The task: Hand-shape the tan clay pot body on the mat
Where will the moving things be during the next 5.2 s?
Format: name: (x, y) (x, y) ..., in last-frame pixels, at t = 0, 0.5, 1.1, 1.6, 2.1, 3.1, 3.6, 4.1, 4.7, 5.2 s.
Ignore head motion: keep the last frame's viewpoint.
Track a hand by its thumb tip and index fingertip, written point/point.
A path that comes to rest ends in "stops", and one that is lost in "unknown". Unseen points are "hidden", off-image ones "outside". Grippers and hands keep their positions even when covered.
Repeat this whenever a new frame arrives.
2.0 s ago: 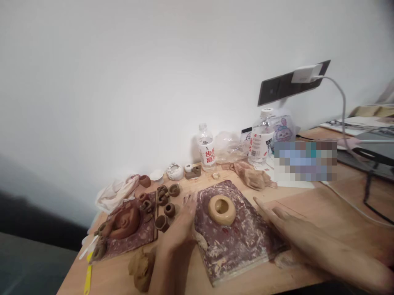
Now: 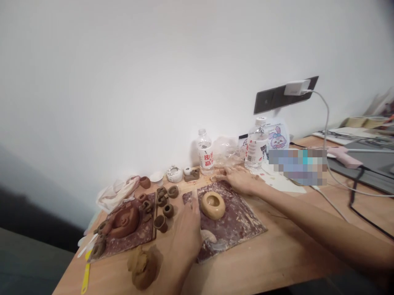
left hand: (208, 230)/(195, 190) (225, 226)/(193, 177) (223, 231)/(194, 181) (222, 230)/(193, 182) unknown
right hand: (226, 180)/(216, 178) (219, 180)/(213, 182) (233, 195)/(216, 190) (236, 214)/(220, 215) (242, 215)/(225, 219) (205, 239)/(221, 210) (203, 239)/(225, 211) (202, 238)/(224, 209) (199, 242)/(224, 213) (202, 239)/(226, 211)

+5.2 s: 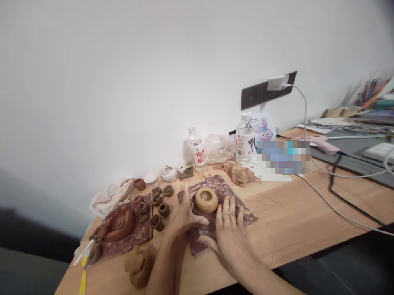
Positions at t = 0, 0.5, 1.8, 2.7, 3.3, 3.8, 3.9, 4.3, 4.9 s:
right hand: (198, 234)/(219, 205) (199, 229)/(219, 203) (216, 204)/(221, 193) (212, 176)/(209, 177) (217, 182)/(202, 178) (224, 213)/(207, 220) (222, 212)/(204, 219) (220, 207)/(201, 212) (218, 212)/(201, 217)

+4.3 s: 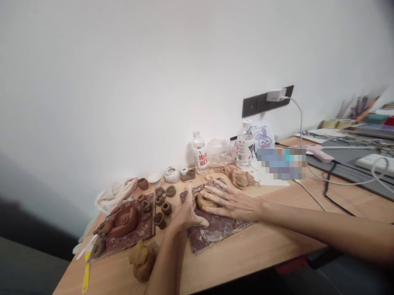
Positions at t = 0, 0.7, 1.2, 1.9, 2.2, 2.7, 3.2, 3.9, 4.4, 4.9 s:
right hand: (221, 207)/(203, 211) (219, 211)/(203, 215) (225, 206)/(210, 216) (219, 212)/(206, 217) (217, 214)/(203, 218) (214, 178)/(208, 178) (216, 177)/(207, 175) (209, 214)/(198, 209) (209, 216)/(199, 211) (217, 215)/(201, 218)

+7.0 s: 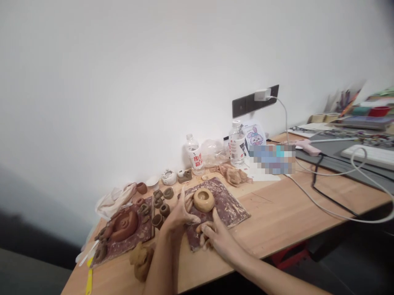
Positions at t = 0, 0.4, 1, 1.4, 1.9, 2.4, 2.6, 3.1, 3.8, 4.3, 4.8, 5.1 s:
right hand: (198, 225)/(216, 209) (199, 223)/(219, 204) (194, 223)/(218, 207) (191, 220)/(213, 212) (192, 219)/(215, 207) (195, 219)/(218, 205) (198, 220)/(218, 204) (216, 177)/(209, 177) (209, 177)/(206, 179) (226, 210)/(217, 193) (203, 227)/(213, 202) (200, 224)/(217, 204)

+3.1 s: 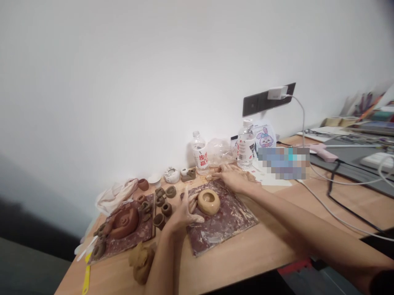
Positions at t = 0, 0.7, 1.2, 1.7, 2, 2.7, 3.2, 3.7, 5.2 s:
right hand: (221, 177)/(214, 177) (214, 177)/(210, 179) (231, 213)/(222, 195) (207, 231)/(218, 203) (204, 227)/(222, 206) (202, 220)/(213, 202) (205, 218)/(213, 204) unknown

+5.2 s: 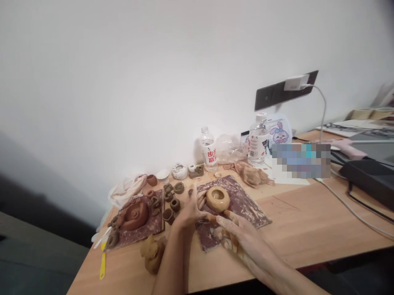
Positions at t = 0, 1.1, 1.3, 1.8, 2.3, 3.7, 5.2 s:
right hand: (213, 216)/(211, 212) (220, 176)/(217, 177) (222, 175)/(217, 176) (206, 198)/(203, 198) (206, 211)/(203, 198) (225, 232)/(210, 220) (228, 197)/(221, 208)

